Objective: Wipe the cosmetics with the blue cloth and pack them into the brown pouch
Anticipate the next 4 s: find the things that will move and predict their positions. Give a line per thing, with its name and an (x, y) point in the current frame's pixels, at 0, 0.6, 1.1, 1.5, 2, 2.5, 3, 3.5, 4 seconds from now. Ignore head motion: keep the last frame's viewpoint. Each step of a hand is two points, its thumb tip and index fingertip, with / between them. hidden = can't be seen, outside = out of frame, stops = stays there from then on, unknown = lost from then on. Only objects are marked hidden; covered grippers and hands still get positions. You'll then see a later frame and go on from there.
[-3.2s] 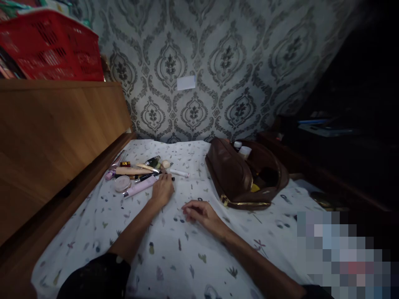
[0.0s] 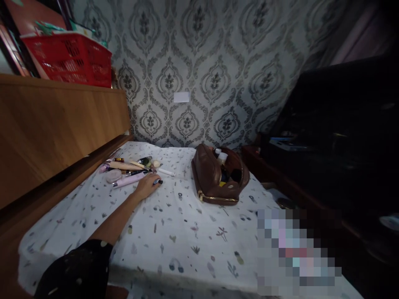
blue cloth: (155, 183) (155, 182) (162, 187) (168, 192) (159, 186) (155, 178) (177, 191) (174, 192) (174, 192)
white squeeze tube with black cap: (158, 182) (157, 181) (160, 181) (171, 188) (172, 186) (174, 184) (178, 190) stops
left hand: (159, 182)/(161, 182) (158, 182)/(161, 181) (160, 183)/(163, 182) (173, 192)/(175, 185) (165, 187)/(166, 183) (160, 174)/(160, 174) (178, 194)/(180, 189) (175, 193)/(176, 191) (175, 192)/(176, 191)

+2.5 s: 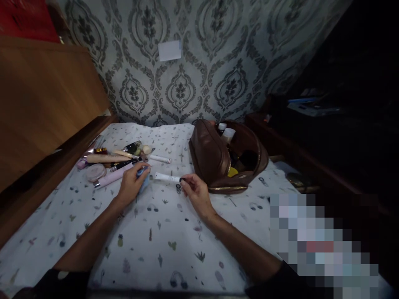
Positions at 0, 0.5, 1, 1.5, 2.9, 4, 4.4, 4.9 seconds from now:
blue cloth: (143, 174) (172, 185) (170, 187) (169, 186) (171, 185) (177, 184) (179, 184) (174, 191)
white squeeze tube with black cap: (167, 179) (173, 185) (173, 186) (172, 186) (174, 187) (169, 189) (173, 188) (179, 186)
left hand: (149, 169)/(149, 167) (175, 190)/(176, 182) (171, 188)/(171, 184) (170, 188)/(172, 184) (172, 190)/(174, 181) (161, 178)/(155, 186) (182, 191)/(184, 173) (177, 192)/(175, 189)

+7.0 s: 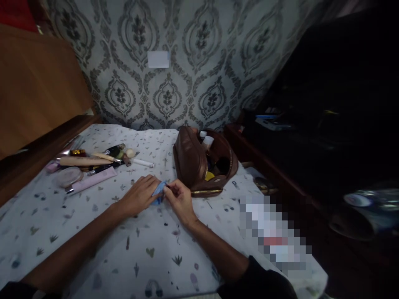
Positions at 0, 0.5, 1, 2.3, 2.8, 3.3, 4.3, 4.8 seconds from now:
blue cloth: (158, 193) (143, 192) (140, 178) (158, 178) (157, 181) (141, 170) (151, 177) (152, 192)
white squeeze tube with black cap: (163, 188) (158, 186) (156, 182) (163, 166) (157, 175) (152, 180) (156, 172) (173, 185)
left hand: (162, 192)/(159, 191) (151, 188)/(145, 191) (147, 168)/(141, 178) (163, 184)/(160, 178) (163, 183)/(154, 183) (144, 169)/(138, 168) (155, 182)/(153, 183) (157, 195)/(158, 191)
right hand: (163, 187)/(167, 191) (167, 184)/(169, 188) (163, 185)/(168, 185) (168, 183)/(172, 185) (162, 191)/(166, 194) (155, 193)/(160, 198) (159, 189)/(163, 186) (183, 179)/(177, 182)

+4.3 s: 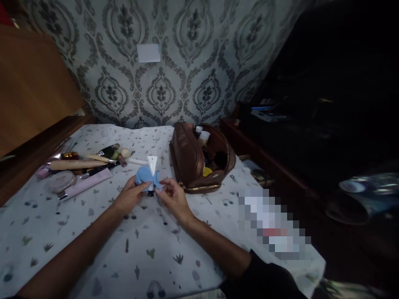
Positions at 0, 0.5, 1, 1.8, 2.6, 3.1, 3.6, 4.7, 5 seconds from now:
blue cloth: (147, 177) (149, 192) (148, 189) (146, 182) (210, 198) (211, 204) stops
white squeeze tube with black cap: (152, 172) (169, 184) (163, 183) (169, 183) (237, 152) (225, 157) (220, 165) stops
left hand: (151, 182)/(149, 183) (155, 195)/(155, 191) unknown
right hand: (155, 189)/(160, 185) (179, 177)/(174, 181) (173, 185)/(172, 188) (181, 182)/(180, 190) (247, 147)/(249, 155) (228, 152)/(237, 161) (226, 163)/(230, 171) (230, 158)/(229, 163) (228, 158)/(230, 161)

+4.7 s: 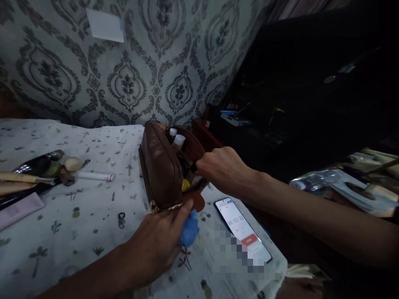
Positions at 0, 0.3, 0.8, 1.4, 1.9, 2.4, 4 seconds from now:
blue cloth: (190, 228) (189, 230) (189, 230) (187, 229) (187, 229) (185, 228) (86, 207)
left hand: (174, 241)/(192, 201) (172, 242)/(191, 201) (172, 242)/(191, 204) (172, 242)/(188, 205) (171, 242)/(189, 203) (169, 241)/(187, 203) (77, 219)/(91, 202)
right hand: (207, 169)/(207, 174) (206, 169)/(207, 171) (201, 167)/(201, 170) (202, 169)/(193, 169) (209, 171)/(204, 177) (209, 173)/(206, 178) (210, 179)/(197, 184)

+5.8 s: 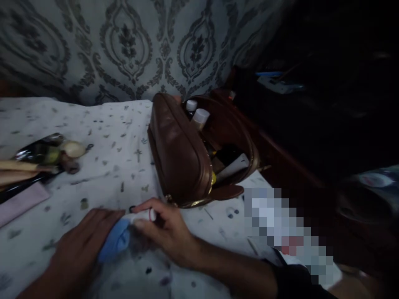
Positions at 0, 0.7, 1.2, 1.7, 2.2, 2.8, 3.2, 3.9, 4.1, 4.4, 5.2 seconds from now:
blue cloth: (115, 241) (78, 243) (78, 248) (69, 264) (69, 267) (121, 247) (95, 253) (116, 273) (115, 282) (114, 290) (256, 247)
white cosmetic stick with pink band: (136, 218) (131, 208) (133, 209) (130, 210) (127, 211) (133, 220) (129, 215) (129, 200) (126, 203) (138, 213) (319, 165)
left hand: (108, 243)/(122, 215) (82, 248)/(96, 204) (94, 243)/(101, 230) (84, 258)/(92, 236) (90, 253)/(97, 234) (116, 251)/(127, 226) (118, 253)/(115, 239) (137, 253)/(132, 229) unknown
right hand: (133, 225)/(133, 217) (132, 235)/(132, 216) (121, 241)/(127, 224) (119, 246)/(134, 238) (124, 254)/(135, 223) (122, 274)/(137, 250) (147, 266)/(150, 235) (128, 270)/(135, 249) (131, 257)/(134, 231) (133, 271)/(132, 238) unknown

